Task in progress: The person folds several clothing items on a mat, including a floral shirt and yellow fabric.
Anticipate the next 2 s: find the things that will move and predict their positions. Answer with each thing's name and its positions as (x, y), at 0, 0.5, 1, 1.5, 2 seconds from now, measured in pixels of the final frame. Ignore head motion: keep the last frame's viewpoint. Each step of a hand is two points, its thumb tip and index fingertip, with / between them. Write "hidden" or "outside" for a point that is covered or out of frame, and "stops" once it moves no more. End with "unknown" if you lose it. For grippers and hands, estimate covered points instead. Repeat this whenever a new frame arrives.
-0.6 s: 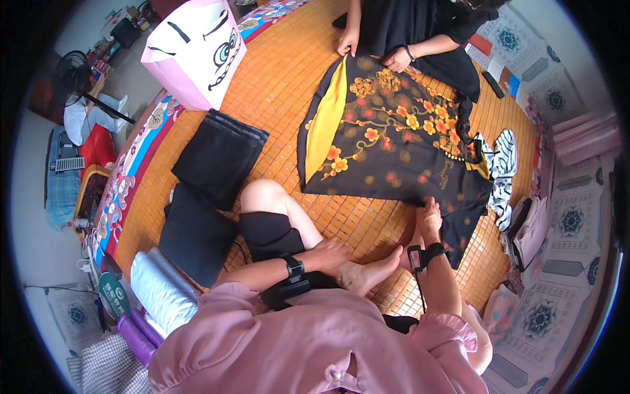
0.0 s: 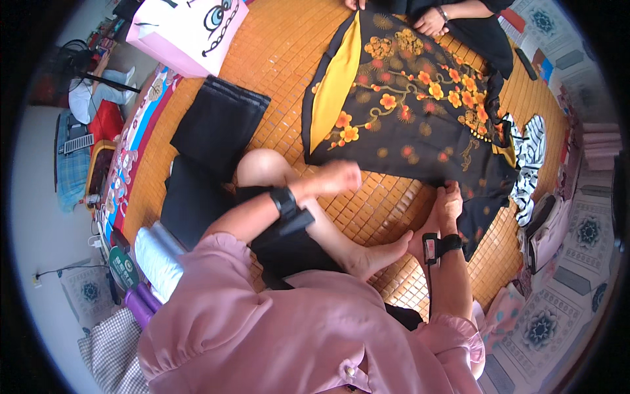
left hand: (355, 186)/(352, 187) (330, 137)/(323, 131) (326, 138)/(320, 133) (328, 138)/(326, 135) (327, 136)/(330, 135)

